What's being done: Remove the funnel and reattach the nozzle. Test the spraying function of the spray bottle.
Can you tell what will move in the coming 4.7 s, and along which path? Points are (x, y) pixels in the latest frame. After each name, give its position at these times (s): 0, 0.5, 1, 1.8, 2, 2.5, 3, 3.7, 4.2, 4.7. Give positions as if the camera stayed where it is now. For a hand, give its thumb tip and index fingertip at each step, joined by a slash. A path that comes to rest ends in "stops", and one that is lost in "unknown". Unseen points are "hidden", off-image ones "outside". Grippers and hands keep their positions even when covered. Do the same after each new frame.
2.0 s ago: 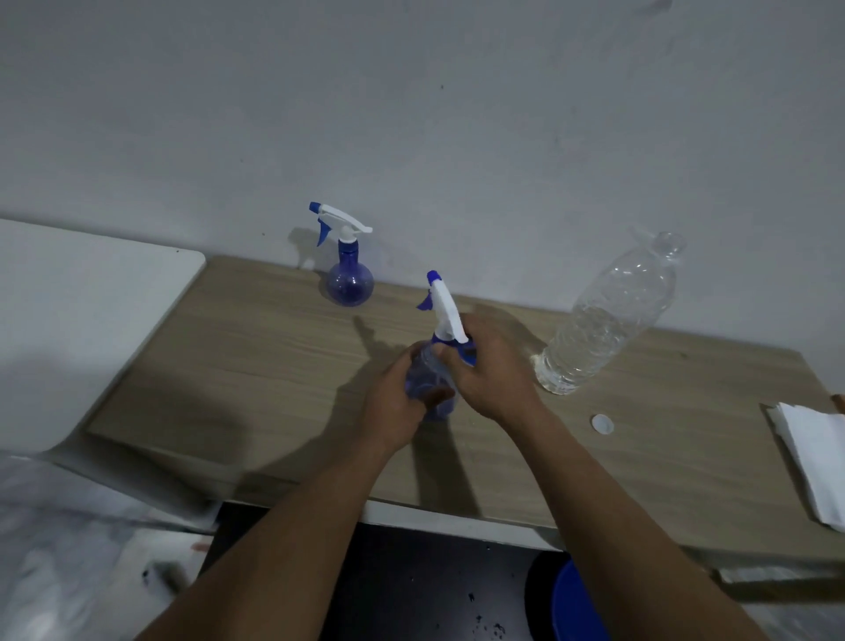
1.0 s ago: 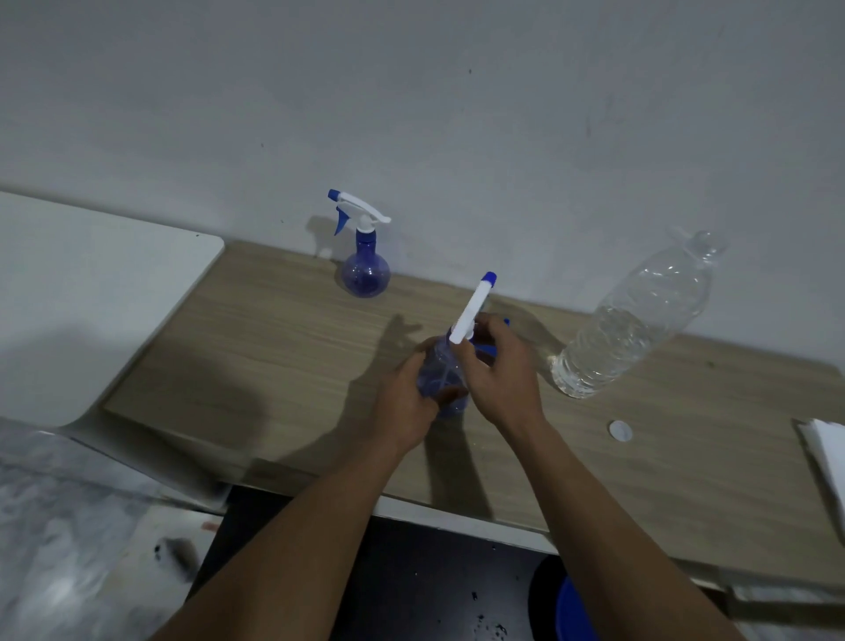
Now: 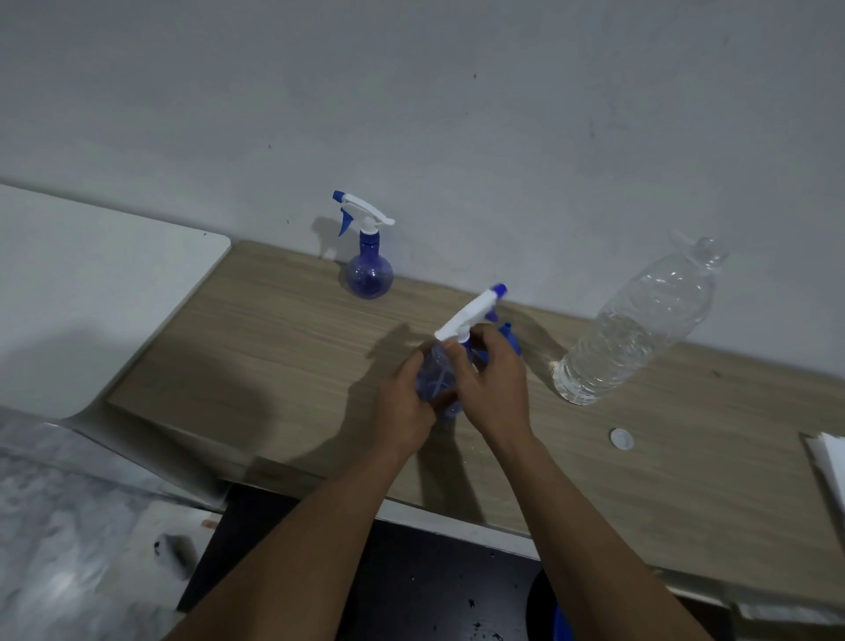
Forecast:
tapered translucent blue spray bottle: (440, 377) (439, 375) (437, 388) (428, 545) (429, 568) (438, 580) (458, 583) (444, 528) (413, 418) (423, 329)
white and blue trigger nozzle: (470, 313) (469, 313) (472, 319) (386, 420) (379, 441) (386, 455) (403, 455) (408, 411) (403, 328) (423, 242)
left hand: (451, 384)/(447, 345) (459, 390)/(454, 341) (425, 408)/(419, 364) (292, 421)/(266, 391) (274, 425)/(248, 392) (284, 428)/(261, 392) (289, 430)/(265, 394) (322, 459)/(308, 407) (413, 467)/(391, 404) (413, 338)/(403, 303)
right hand: (449, 343)/(456, 341) (449, 339)/(451, 339) (446, 339)/(486, 313) (354, 451)/(364, 466) (345, 472)/(356, 483) (350, 493)/(369, 511) (372, 490)/(388, 515) (394, 454)/(405, 442) (380, 353)/(393, 349) (415, 253)/(410, 245)

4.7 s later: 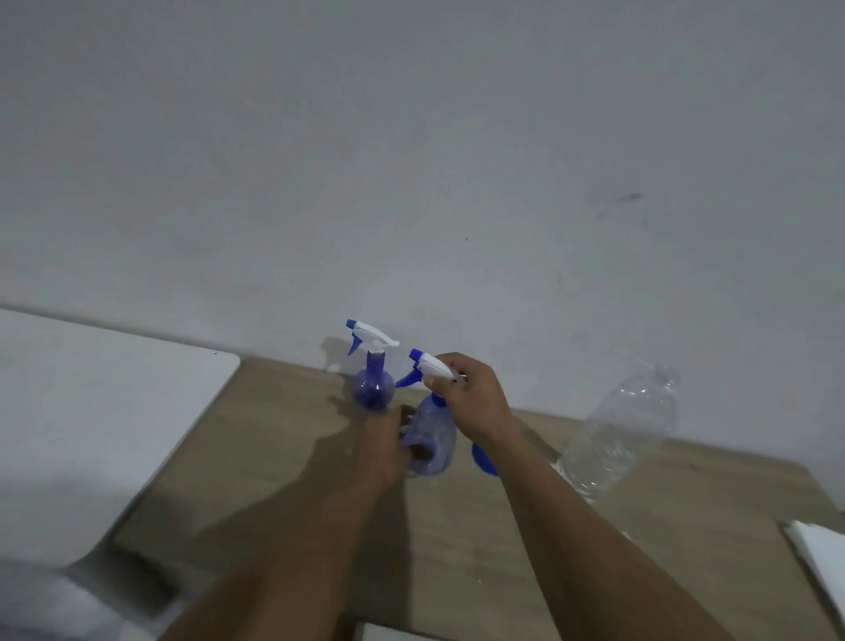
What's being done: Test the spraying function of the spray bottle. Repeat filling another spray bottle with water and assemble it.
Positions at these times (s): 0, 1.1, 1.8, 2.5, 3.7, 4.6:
tapered translucent blue spray bottle: (429, 437) (431, 388) (440, 385) stops
white and blue trigger nozzle: (432, 366) (439, 331) stops
round dark blue spray bottle: (374, 386) (372, 378) (362, 387) (443, 481) (477, 527) (471, 530)
white and blue trigger nozzle: (371, 334) (371, 334) (356, 341) (448, 420) (490, 474) (496, 483)
left hand: (426, 451)/(414, 418) (414, 406)/(401, 395) (368, 403)/(374, 389) (454, 521)/(449, 468) (468, 549)/(476, 494) (459, 552)/(477, 502)
right hand: (429, 378)/(425, 372) (430, 335)/(439, 303) (370, 350)/(365, 337) (450, 440)/(455, 435) (483, 501)/(501, 483) (485, 504)/(495, 484)

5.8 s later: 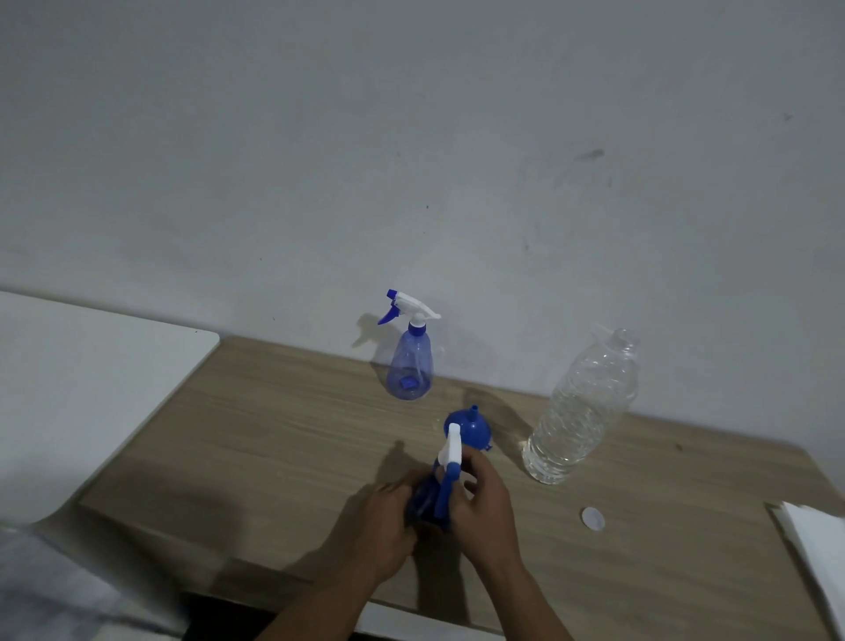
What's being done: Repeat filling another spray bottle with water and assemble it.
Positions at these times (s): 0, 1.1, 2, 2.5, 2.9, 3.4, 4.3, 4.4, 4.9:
white and blue trigger nozzle: (452, 455) (514, 432) (497, 495) stops
blue plastic funnel: (469, 427) (469, 427) (469, 427) (465, 425) (464, 427) (482, 415) (454, 429) (449, 436) (447, 446)
left hand: (415, 528)/(438, 474) (439, 536)/(437, 479) (450, 536)/(441, 482) (442, 531)/(438, 481) (441, 533)/(435, 479) (441, 537)/(434, 491) (441, 537)/(430, 478) stops
right hand: (444, 466)/(442, 457) (513, 450)/(528, 434) (498, 497)/(515, 494) (459, 442)/(482, 415) (453, 444)/(474, 411) (464, 424)/(490, 389) (453, 474)/(473, 416) (450, 483)/(470, 422) (441, 482)/(466, 421)

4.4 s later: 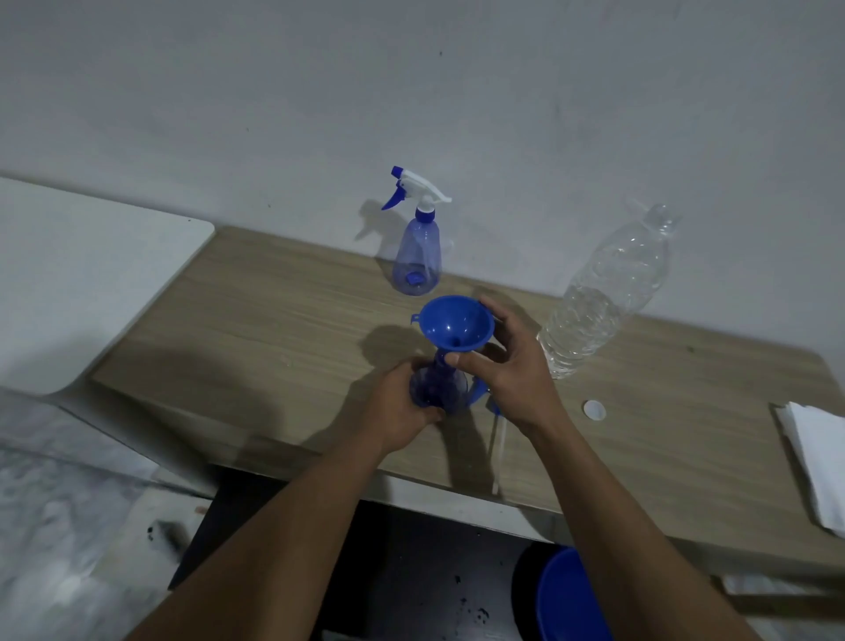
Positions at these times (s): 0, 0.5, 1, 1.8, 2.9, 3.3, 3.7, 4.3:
large clear plastic water bottle: (607, 291) (607, 291) (607, 291) (607, 291) (620, 292) (624, 350) (618, 378) (631, 405)
left hand: (444, 420)/(432, 366) (441, 420)/(436, 368) (437, 412)/(434, 364) (464, 381)/(403, 312) (468, 359)/(444, 295) (471, 351)/(452, 303) (466, 348)/(445, 310) (464, 349)/(445, 307)
right hand: (455, 367)/(479, 309) (445, 365)/(474, 307) (438, 363)/(473, 304) (537, 300)/(574, 276) (590, 287)/(641, 265) (589, 354)/(614, 251) (582, 361)/(600, 236) (573, 383)/(544, 273)

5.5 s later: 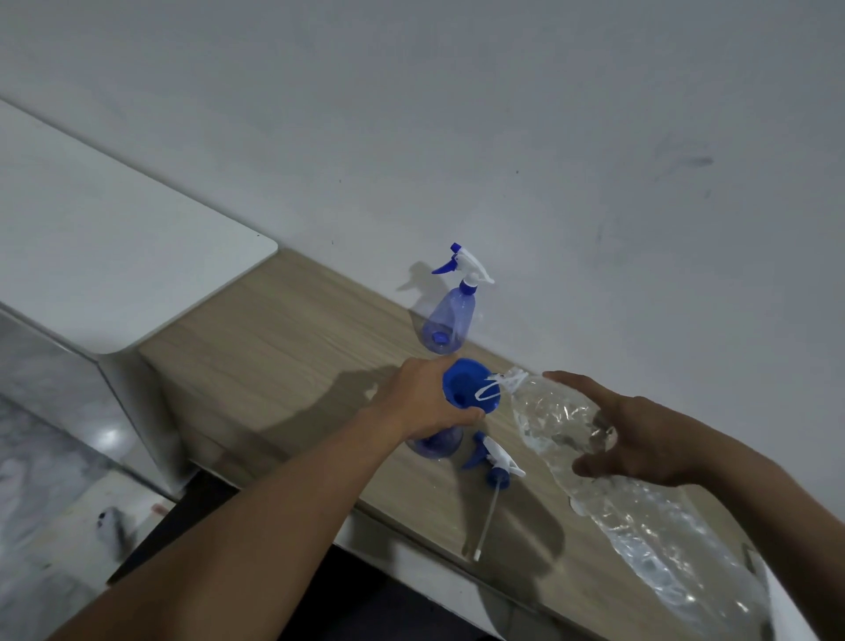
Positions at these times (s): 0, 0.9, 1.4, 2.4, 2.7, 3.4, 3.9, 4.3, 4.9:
blue plastic funnel: (469, 386) (473, 387) (473, 388) (473, 378) (463, 377) (470, 375) (503, 373) (494, 380) (485, 395)
large clear plastic water bottle: (629, 500) (597, 425) (619, 421) (630, 414) stops
left hand: (484, 413)/(472, 376) (486, 413)/(476, 373) (485, 415)/(475, 370) (442, 413)/(427, 353) (446, 441)/(435, 394) (453, 438)/(445, 411) stops
right hand: (567, 464)/(544, 366) (578, 412)/(654, 364) (600, 412)/(685, 389) (455, 378)/(486, 330) (441, 396)/(463, 343) (447, 396)/(465, 352) (489, 389)/(512, 354) (478, 395)/(504, 373) (477, 412)/(504, 393)

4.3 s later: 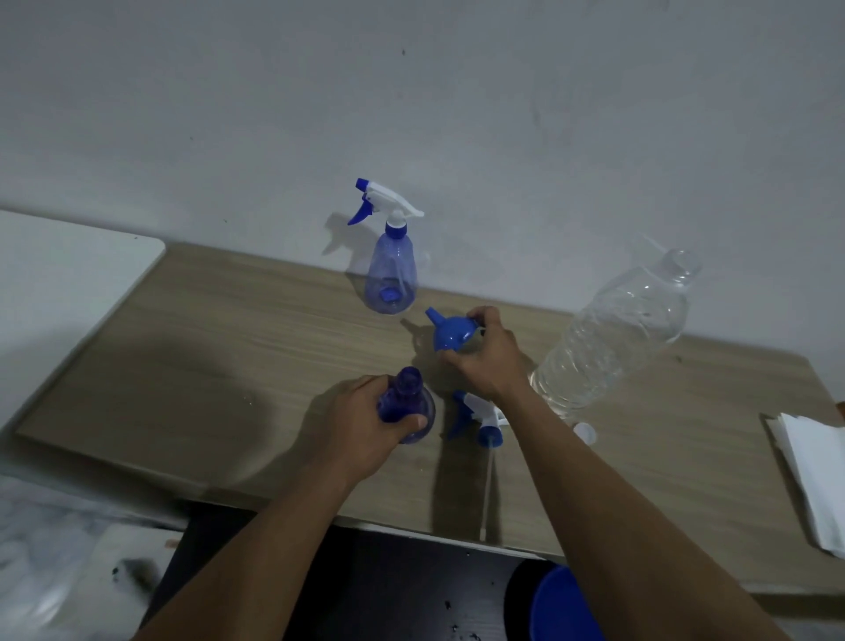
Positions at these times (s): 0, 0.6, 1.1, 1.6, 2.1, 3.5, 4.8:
white and blue trigger nozzle: (481, 412) (481, 412) (476, 411) (506, 362) (452, 237) (401, 353) (414, 355)
blue plastic funnel: (454, 332) (452, 349) stops
right hand: (442, 354)/(467, 318) (448, 370)/(474, 337) (476, 436)/(485, 417) (491, 396)/(515, 351) (433, 289)/(477, 226) (407, 386)/(409, 369) (397, 385)/(409, 371)

